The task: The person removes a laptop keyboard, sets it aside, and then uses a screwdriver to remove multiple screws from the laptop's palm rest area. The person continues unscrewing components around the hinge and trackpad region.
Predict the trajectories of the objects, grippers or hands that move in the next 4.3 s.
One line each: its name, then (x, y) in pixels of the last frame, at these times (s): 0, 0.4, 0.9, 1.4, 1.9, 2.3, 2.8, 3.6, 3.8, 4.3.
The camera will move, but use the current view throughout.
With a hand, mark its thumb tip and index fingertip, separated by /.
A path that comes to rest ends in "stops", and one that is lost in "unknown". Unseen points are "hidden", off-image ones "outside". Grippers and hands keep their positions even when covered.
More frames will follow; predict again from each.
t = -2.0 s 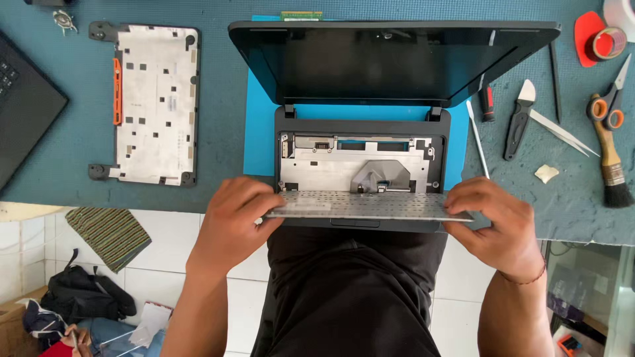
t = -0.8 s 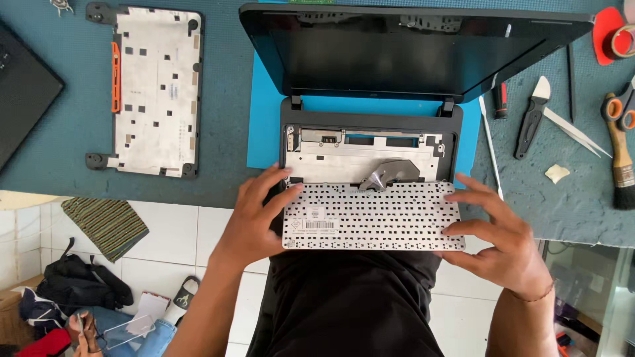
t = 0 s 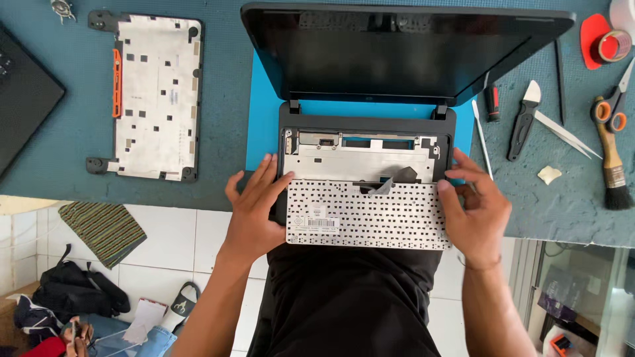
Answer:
black laptop keyboard with silver underside: (367, 214) (366, 213) (366, 185) (367, 186) (368, 192) (370, 190) (373, 191) stops
open dark grey laptop: (367, 119) (368, 117) (366, 91) stops
left hand: (298, 204)/(293, 175) (289, 205)/(292, 176) (301, 188)/(289, 147) (296, 182)/(295, 153) (297, 192)/(296, 158) (316, 239)/(312, 173) (336, 210)/(338, 210) (341, 215)/(339, 210) stops
right hand: (443, 185)/(449, 178) (440, 177)/(448, 178) (443, 146)/(445, 150) (444, 150)/(441, 153) (413, 191)/(422, 166) (406, 229)/(413, 173) (413, 234)/(411, 176) (410, 158)/(411, 156) (413, 159)/(412, 158) (408, 141)/(403, 130)

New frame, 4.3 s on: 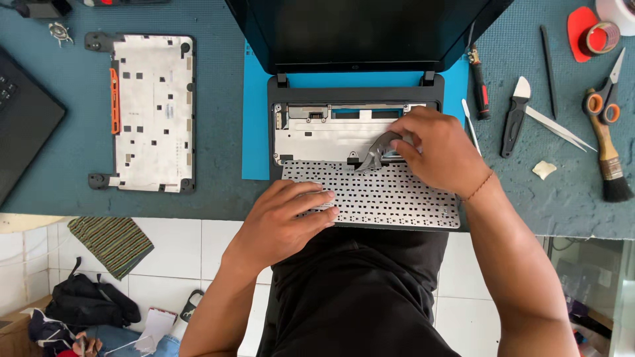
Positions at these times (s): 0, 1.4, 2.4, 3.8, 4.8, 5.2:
black laptop keyboard with silver underside: (369, 194) (366, 184) (347, 176) (169, 116) (165, 121) (173, 115)
left hand: (335, 219)/(334, 214) (319, 202)/(313, 204) (257, 209)/(235, 153) (167, 203)/(143, 191) (173, 194)/(140, 189) (163, 197)/(120, 189)
right hand: (399, 143)/(393, 132) (421, 195)/(415, 190) (418, 196)/(412, 194) (163, 41)/(156, 25) (173, 98)/(147, 56) (192, 116)/(174, 85)

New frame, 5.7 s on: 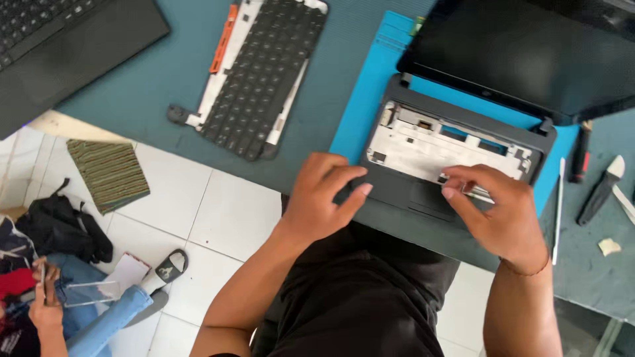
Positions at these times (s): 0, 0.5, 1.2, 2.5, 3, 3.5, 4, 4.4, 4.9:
left hand: (367, 186)/(364, 172) (404, 196)/(389, 178) (413, 200)/(392, 170) (469, 175)/(469, 166) (469, 176)/(474, 169) (479, 188)/(478, 175) (470, 219)/(468, 187) (475, 225)/(472, 186) (473, 217)/(472, 186)
right hand: (446, 188)/(445, 174) (475, 190)/(475, 181) (504, 187)/(504, 186) (517, 192)/(514, 193) (520, 192)/(516, 191) (547, 197)/(548, 193) (481, 207)/(486, 189) (476, 211)/(479, 187) (475, 212)/(478, 187)

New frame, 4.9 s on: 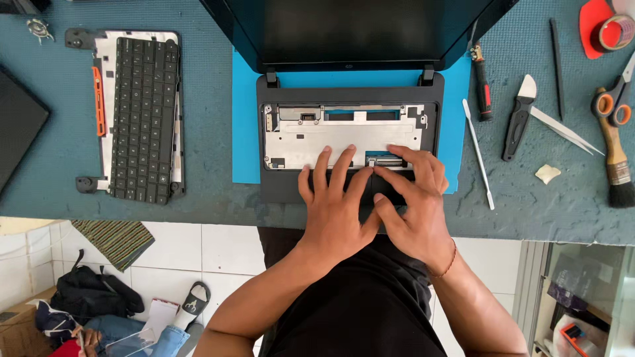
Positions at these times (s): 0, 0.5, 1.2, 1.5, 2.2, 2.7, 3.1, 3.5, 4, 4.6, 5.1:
left hand: (379, 201)/(371, 169) (388, 197)/(375, 166) (383, 194)/(373, 168) (376, 189)/(373, 168) (375, 192)/(371, 170) (379, 194)/(369, 171) (384, 194)/(374, 162) (387, 197)/(375, 161) (384, 207)/(378, 184) (386, 214)/(376, 213) (388, 209)/(377, 210)
right hand: (380, 195)/(374, 169) (392, 190)/(387, 165) (377, 186)/(377, 163) (377, 181)/(372, 163) (378, 182)/(372, 164) (379, 180)/(380, 155) (390, 183)/(387, 171) (399, 172)/(403, 160) (416, 164)/(431, 150) (415, 167)/(419, 165) (407, 167)/(410, 164)

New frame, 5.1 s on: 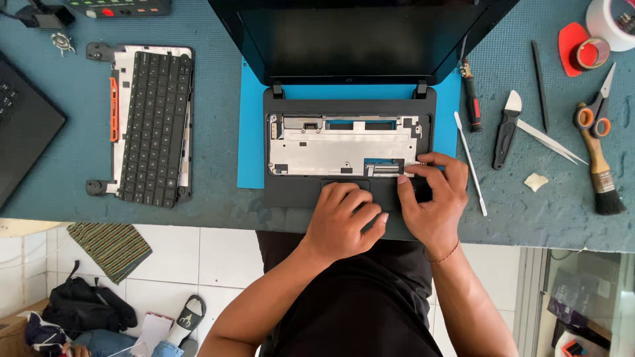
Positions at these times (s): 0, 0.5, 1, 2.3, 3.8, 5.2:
black and red screwdriver: (470, 95) (470, 95) (470, 95) (422, 191) (423, 194) (431, 197)
left hand: (386, 213)/(375, 214) (389, 213)/(375, 215) (389, 214)/(377, 217) (397, 200)/(387, 162) (399, 178)/(403, 174) (417, 182)/(416, 180)
right hand: (404, 173)/(406, 171) (405, 171)/(407, 170) (466, 133)/(474, 124) (433, 205)/(438, 196) (417, 207)/(426, 194) (427, 204)/(433, 190)

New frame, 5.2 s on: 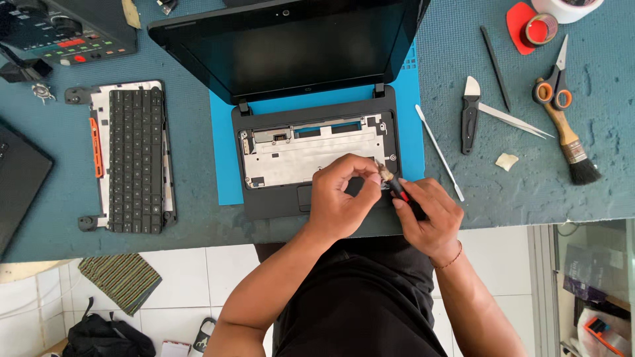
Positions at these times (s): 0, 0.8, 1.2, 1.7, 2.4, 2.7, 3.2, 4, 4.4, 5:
black and red screwdriver: (397, 188) (405, 192) (403, 196) (415, 190) (408, 197) (420, 186) (425, 183) (449, 166) (435, 164) (429, 168)
left hand: (379, 176)/(378, 174) (389, 185)/(388, 151) (379, 188)/(382, 190) (389, 168)/(380, 186) (385, 183)/(374, 195) (393, 160)/(389, 178) (442, 96)/(438, 107) (436, 95)/(432, 105) (405, 133)/(428, 132) (407, 150)/(413, 157)
right hand: (395, 196)/(400, 182) (408, 204)/(407, 189) (403, 197)/(401, 190) (415, 190)/(414, 185) (407, 197)/(404, 192) (418, 189)/(416, 182) (426, 185)/(426, 179) (455, 170)/(454, 164) (438, 170)/(439, 163) (426, 172)/(435, 170)

